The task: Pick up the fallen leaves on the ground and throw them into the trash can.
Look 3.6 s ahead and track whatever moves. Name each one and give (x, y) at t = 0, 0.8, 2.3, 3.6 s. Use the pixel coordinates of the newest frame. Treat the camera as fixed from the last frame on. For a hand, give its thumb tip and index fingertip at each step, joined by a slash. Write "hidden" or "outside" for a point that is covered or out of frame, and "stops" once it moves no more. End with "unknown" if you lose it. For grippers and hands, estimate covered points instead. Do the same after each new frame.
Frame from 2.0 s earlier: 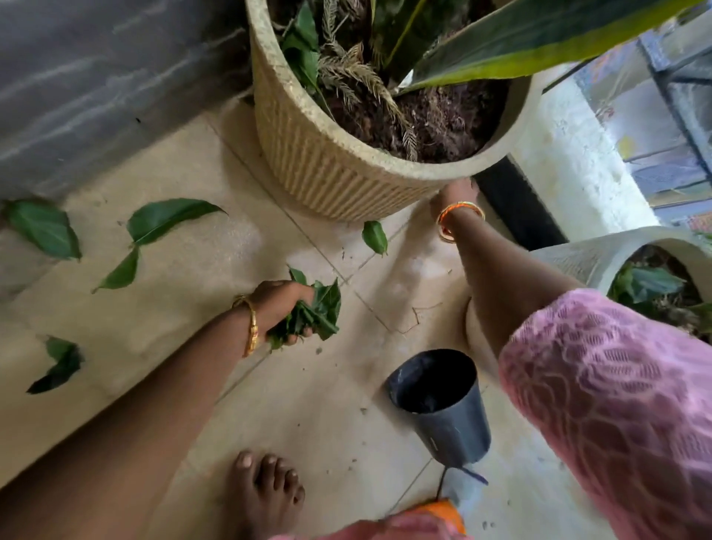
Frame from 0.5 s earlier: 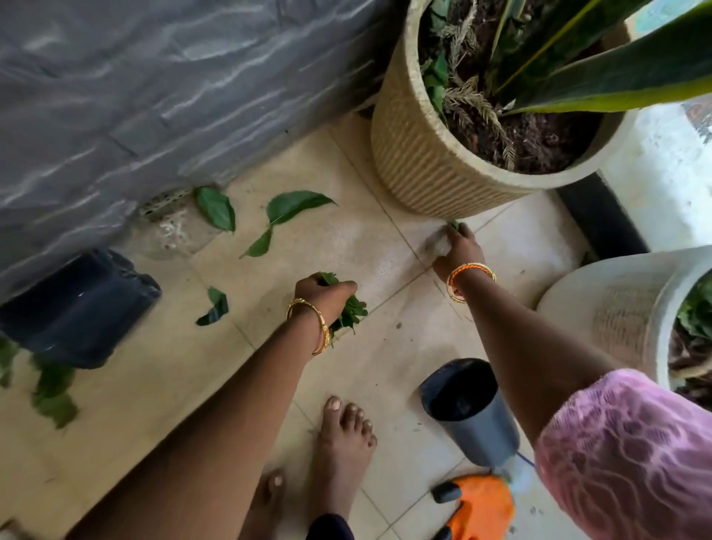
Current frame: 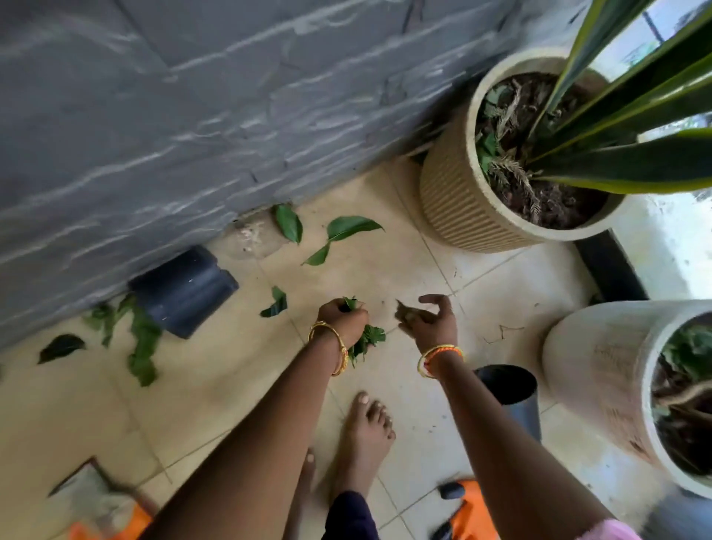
bunch of green leaves: (362, 332) (284, 342) (264, 342) (247, 442)
sprig with two green leaves: (347, 228) (347, 228) (317, 258) hidden
left hand: (366, 317)/(365, 314) (281, 318)/(277, 322) (255, 319)/(250, 324) (264, 395)/(257, 414)
right hand: (409, 322)/(408, 307) (351, 278)/(343, 264) (307, 274)/(318, 258) (261, 426)/(258, 401)

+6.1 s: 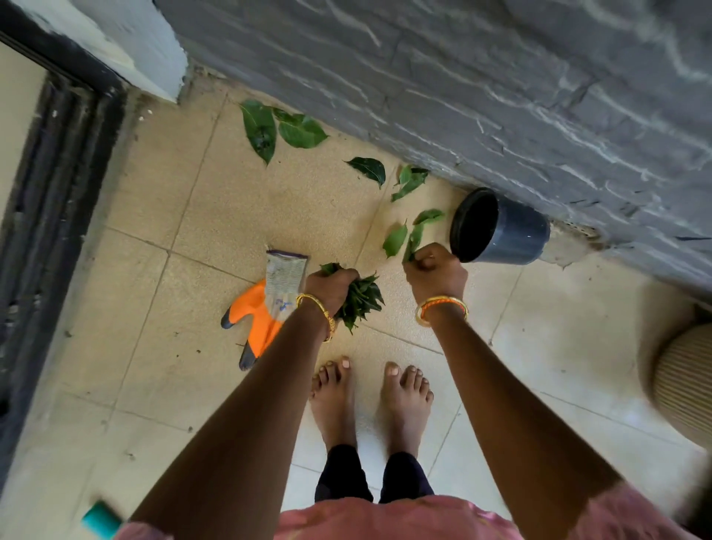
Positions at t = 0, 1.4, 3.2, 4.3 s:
bunch of green leaves: (358, 297) (339, 308) (317, 257) (298, 265)
long leafy green sprig: (414, 236) (379, 250) hidden hidden
small cluster of green leaves: (408, 180) (408, 180) (341, 235) hidden
left hand: (355, 275)/(355, 289) (343, 261)/(338, 279) (314, 210)/(311, 235) (291, 232)/(292, 241)
right hand: (411, 260)/(412, 257) (380, 257)/(384, 247) (342, 237)/(328, 230) (286, 233)/(298, 228)

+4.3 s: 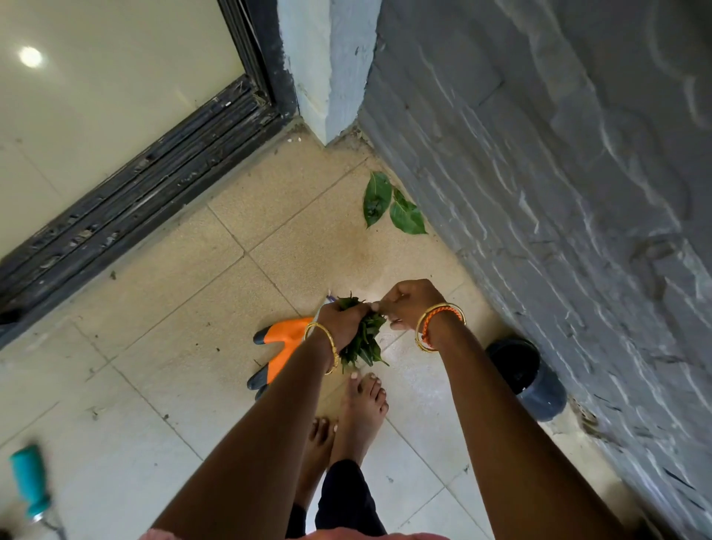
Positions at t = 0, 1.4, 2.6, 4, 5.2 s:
bunch of green leaves: (363, 334) (346, 429) hidden hidden outside
left hand: (371, 304)/(368, 312) (318, 407)/(316, 411) unknown
right hand: (371, 306)/(381, 306) (346, 411)/(324, 415) unknown

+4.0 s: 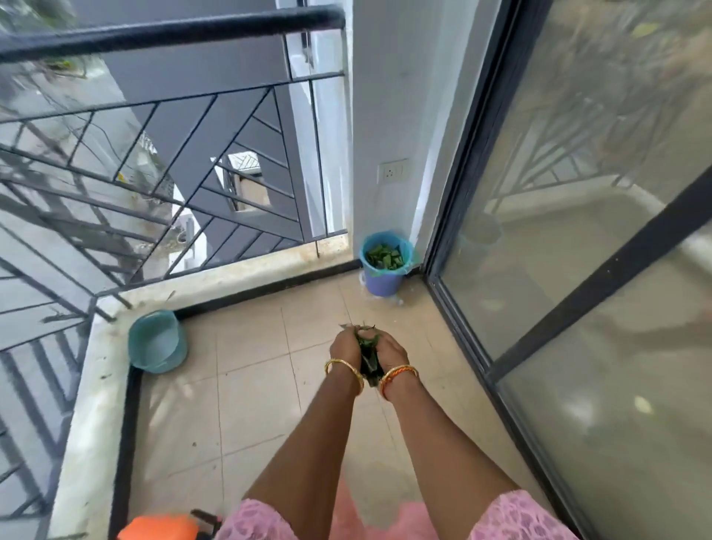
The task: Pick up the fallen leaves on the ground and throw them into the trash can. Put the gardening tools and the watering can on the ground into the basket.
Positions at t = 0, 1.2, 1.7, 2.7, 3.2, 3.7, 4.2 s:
bunch of green leaves: (369, 356) (393, 252) (387, 257) stops
left hand: (360, 320)/(369, 332) (395, 225)/(395, 242) (385, 238)/(382, 244) (378, 247)/(386, 246) (408, 240)/(423, 243) (454, 322)/(487, 337) (495, 428)/(531, 468)
right hand: (359, 337)/(358, 329) (399, 235)/(397, 239) (405, 242)/(403, 246) (398, 249)/(396, 253) (410, 256)/(423, 268) (453, 338)/(475, 365) (462, 476)/(475, 524)

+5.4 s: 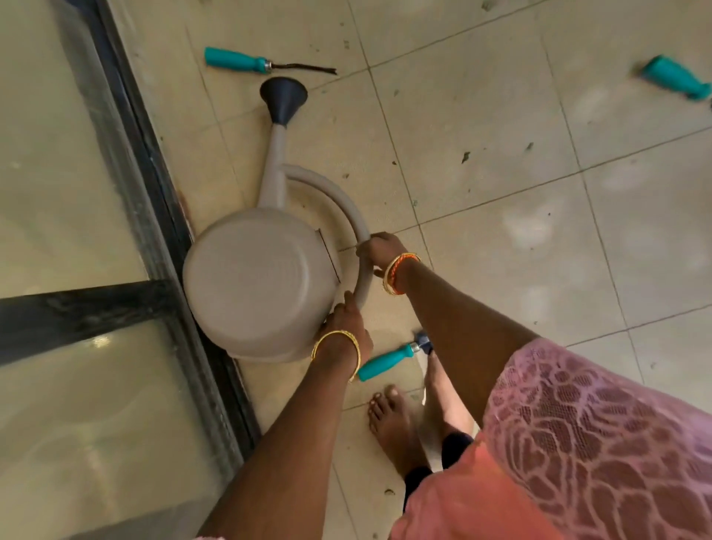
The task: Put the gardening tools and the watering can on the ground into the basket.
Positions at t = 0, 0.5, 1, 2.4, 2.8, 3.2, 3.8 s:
grey-beige watering can: (267, 281) (308, 283) (539, 438) outside outside outside outside
left hand: (360, 326)/(347, 293) (364, 387)/(369, 347) outside outside outside outside outside
right hand: (362, 251)/(366, 249) (396, 264)/(396, 253) outside outside outside outside outside

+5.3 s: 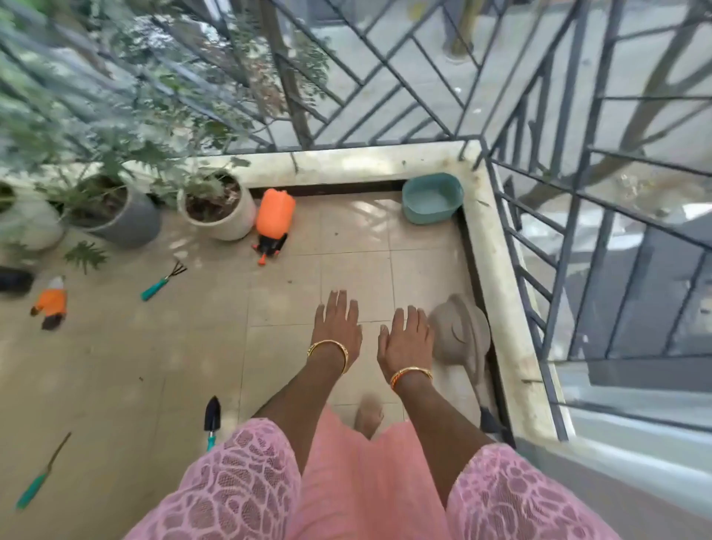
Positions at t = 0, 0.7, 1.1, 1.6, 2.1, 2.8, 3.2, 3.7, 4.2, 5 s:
orange pump spray bottle: (274, 219) (274, 219) (274, 219) (274, 219) (274, 219) (287, 231) (293, 261) (377, 267) (451, 251) (459, 258)
left hand: (357, 321)/(351, 292) (170, 365)/(155, 338) (169, 298)/(159, 278) (213, 233)/(204, 225) (245, 258)/(241, 256) (247, 258)/(243, 261) (268, 264)/(269, 263) (359, 265)/(364, 260) (427, 262)/(436, 260) (435, 258)/(443, 255)
right hand: (385, 328)/(400, 309) (188, 350)/(199, 323) (191, 284)/(195, 263) (237, 230)/(242, 217) (272, 247)/(273, 239) (263, 243)/(273, 249) (307, 245)/(303, 262) (393, 262)/(379, 267) (457, 254)/(442, 252) (461, 258)/(451, 259)

